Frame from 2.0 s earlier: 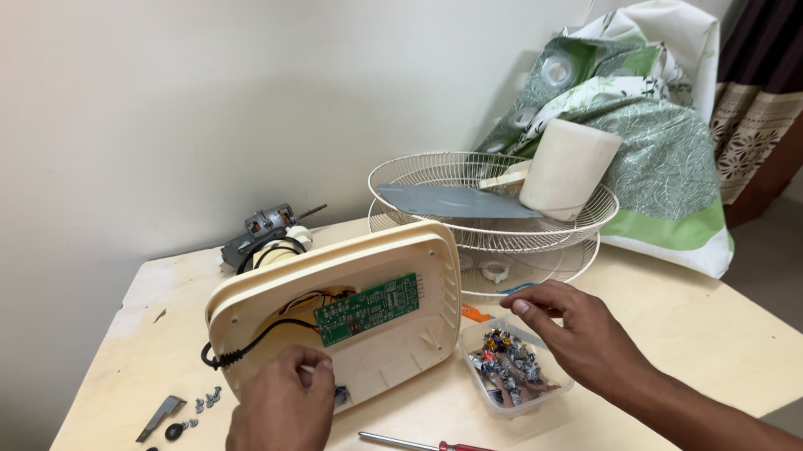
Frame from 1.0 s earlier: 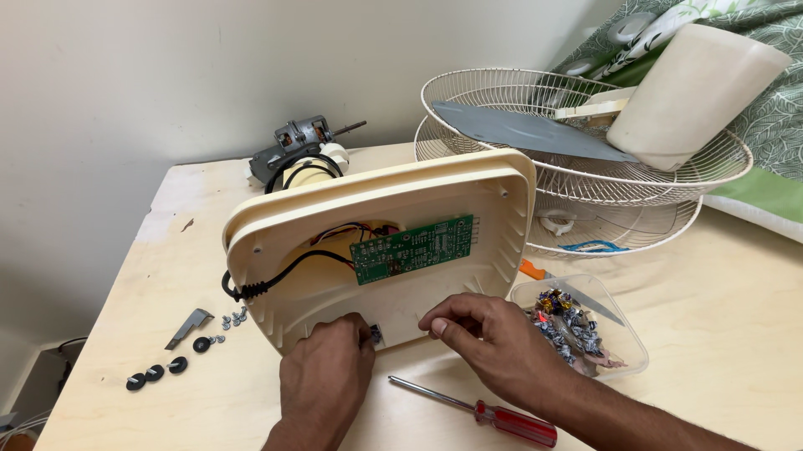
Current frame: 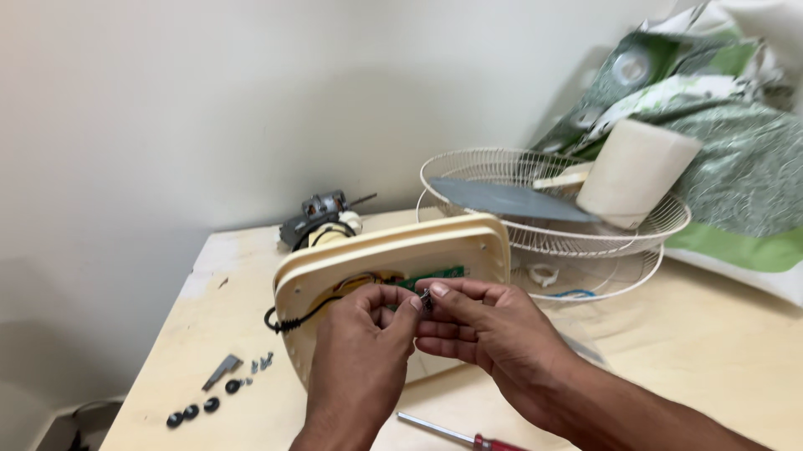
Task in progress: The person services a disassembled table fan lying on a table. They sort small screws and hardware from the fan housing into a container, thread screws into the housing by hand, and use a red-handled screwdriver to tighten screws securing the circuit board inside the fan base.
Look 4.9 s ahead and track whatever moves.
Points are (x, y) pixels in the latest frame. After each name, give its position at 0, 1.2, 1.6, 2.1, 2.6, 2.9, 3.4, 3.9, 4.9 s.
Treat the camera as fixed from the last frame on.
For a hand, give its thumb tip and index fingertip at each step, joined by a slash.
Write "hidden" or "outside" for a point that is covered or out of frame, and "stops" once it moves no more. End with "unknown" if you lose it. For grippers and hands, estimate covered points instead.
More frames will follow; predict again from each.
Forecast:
small metal screw: (423, 299) hidden (279, 4) (371, 11) hidden hidden hidden hidden hidden
left hand: (419, 294)/(413, 309) (259, 124)/(281, 103) outside/(289, 21) outside/(377, 2) (554, 233)/(534, 195) (472, 280)/(458, 275) (360, 386)/(349, 382) (342, 394)/(334, 378) (387, 337)/(375, 338)
right hand: (438, 287)/(416, 293) (332, 105)/(300, 132) outside/(296, 17) (393, 5)/(362, 64) (601, 159)/(598, 189) (613, 211)/(628, 253) (564, 340)/(571, 338) (471, 355)/(467, 357) (424, 334)/(419, 323)

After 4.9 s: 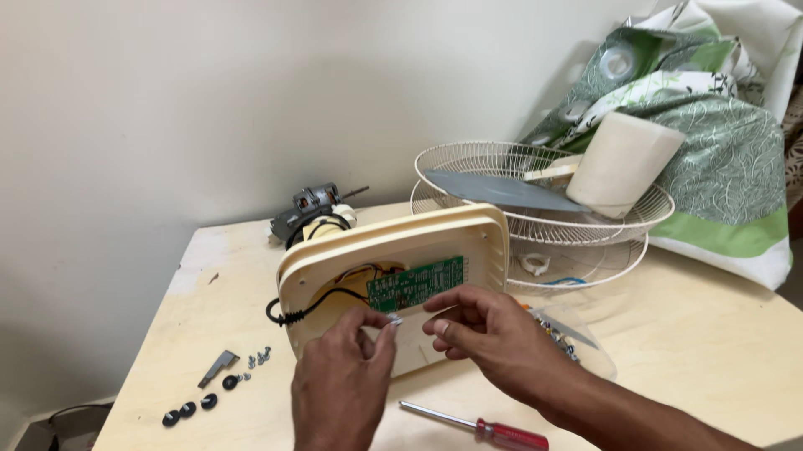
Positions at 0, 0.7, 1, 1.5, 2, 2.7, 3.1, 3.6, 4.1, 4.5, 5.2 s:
small metal screw: (395, 322) (590, 13) outside outside hidden hidden hidden hidden hidden hidden hidden
small dark metal fitting: hidden hidden hidden hidden hidden hidden hidden hidden hidden (432, 279) outside
left hand: (397, 325)/(384, 327) (615, 10)/outside outside outside outside (448, 220)/(450, 239) (349, 361)/(341, 360) (370, 367)/(364, 350) (372, 359)/(369, 355) (428, 276)/(415, 286) outside
right hand: (434, 322)/(426, 312) (615, 29)/(575, 64) outside outside outside (593, 247)/(591, 263) (573, 296)/(580, 307) (496, 310)/(497, 319) (453, 324)/(453, 334) (470, 279)/(459, 274) outside

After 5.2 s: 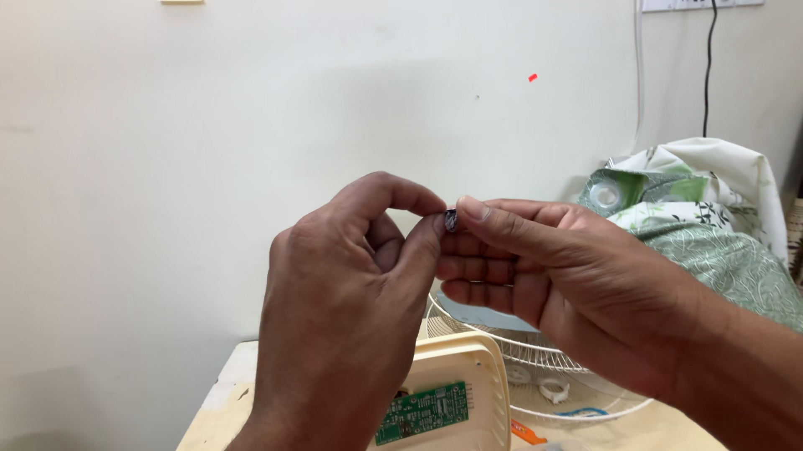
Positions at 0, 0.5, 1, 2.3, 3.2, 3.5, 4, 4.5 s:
small dark metal fitting: (450, 220) (475, 153) (454, 172) hidden hidden hidden hidden hidden
left hand: (433, 230)/(435, 220) (479, 177)/(475, 151) (452, 172)/(457, 175) (497, 208)/(482, 186) outside outside outside outside
right hand: (478, 203)/(441, 229) (499, 137)/(472, 177) (475, 170)/(452, 207) (558, 213)/(540, 226) (499, 371)/(493, 380) (395, 445)/outside outside outside

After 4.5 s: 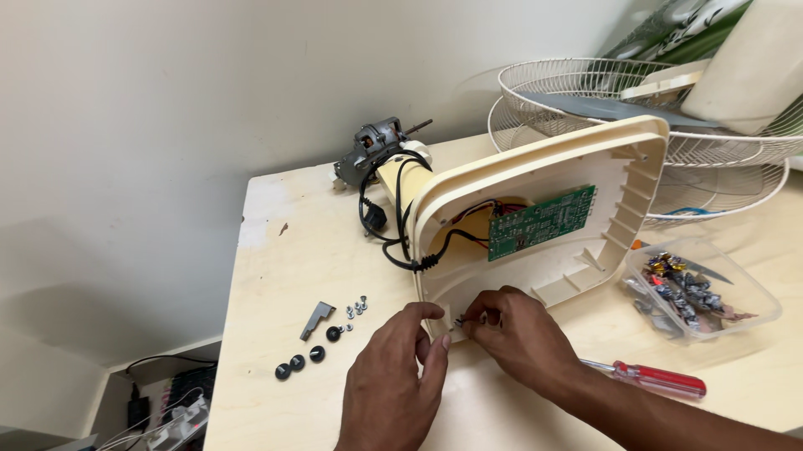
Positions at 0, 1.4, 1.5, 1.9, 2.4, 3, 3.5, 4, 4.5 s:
small silver metal fitting: (458, 322) outside outside outside (786, 217) hidden hidden hidden hidden
small metal screw: hidden hidden hidden hidden hidden hidden hidden (552, 286) (756, 208)
left hand: (446, 339)/(437, 309) outside outside outside outside/(751, 223) (523, 349)/(495, 341) (488, 335)/(475, 329) (549, 282)/(543, 303) (749, 198)/(744, 229)
right hand: (469, 327)/(474, 322) outside outside outside outside (711, 244)/(693, 247) (582, 278)/(570, 283) (588, 275)/(571, 273) (789, 214)/(739, 213)

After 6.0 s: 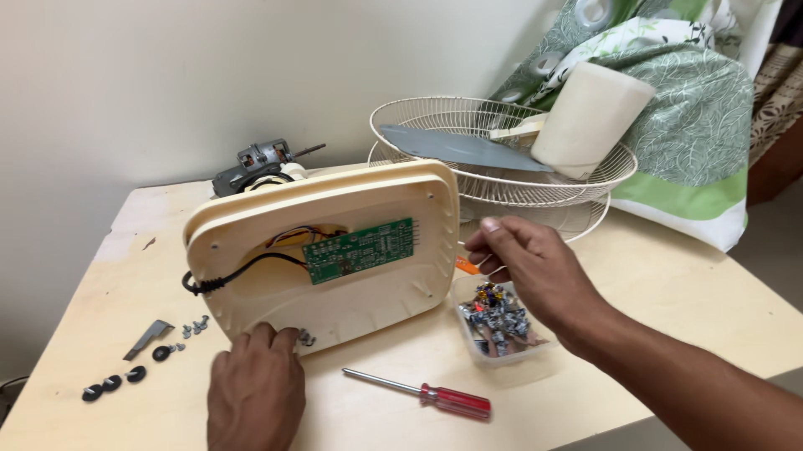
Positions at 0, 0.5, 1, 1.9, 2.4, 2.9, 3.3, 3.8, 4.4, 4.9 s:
left hand: (289, 356)/(290, 334) (284, 346)/(287, 343) (322, 317)/(321, 321) (394, 267)/(412, 280) (310, 321)/(312, 326) (298, 344)/(286, 326) (304, 342)/(297, 342) (288, 335)/(285, 336) (263, 332)/(263, 334) (270, 339)/(266, 339)
right hand: (489, 224)/(471, 255) (388, 250)/(376, 283) (348, 291)/(348, 285) (557, 209)/(575, 255) (543, 240)/(556, 307) (385, 302)/(393, 332) (335, 338)/(343, 347) (317, 336)/(319, 323) (293, 340)/(298, 334) (312, 339)/(321, 340)

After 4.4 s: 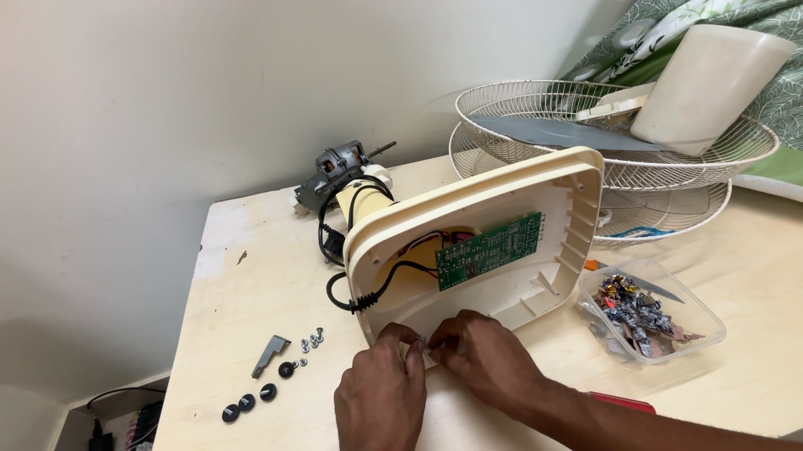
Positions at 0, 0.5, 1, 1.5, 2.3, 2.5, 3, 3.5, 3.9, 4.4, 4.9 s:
clear plastic container of hardware: (646, 314) (646, 314) (646, 314) (646, 314) (661, 318) (649, 318) (736, 313) (757, 307) stops
red-handled screwdriver: (602, 397) (602, 397) (602, 397) (602, 397) (602, 397) (602, 397) (602, 397) (602, 397) (612, 409) (619, 367) (665, 320)
left hand: (417, 345)/(410, 347) (424, 353)/(413, 352) (442, 346)/(425, 344) (458, 344)/(446, 350) (668, 321)/(646, 317) (655, 328)/(607, 310) (767, 328)/(717, 302) (628, 362)/(594, 333) (573, 381)/(550, 312) (515, 258)/(473, 195) (496, 265)/(465, 181)
right hand: (437, 351)/(436, 344) (458, 349)/(462, 349) (526, 332)/(529, 335) (605, 319)/(602, 321) (745, 307)/(724, 299) (736, 319)/(720, 297) outside/(796, 293) (740, 330)/(712, 299) (654, 440)/(604, 406) (656, 394)/(621, 371) (685, 340)/(639, 304)

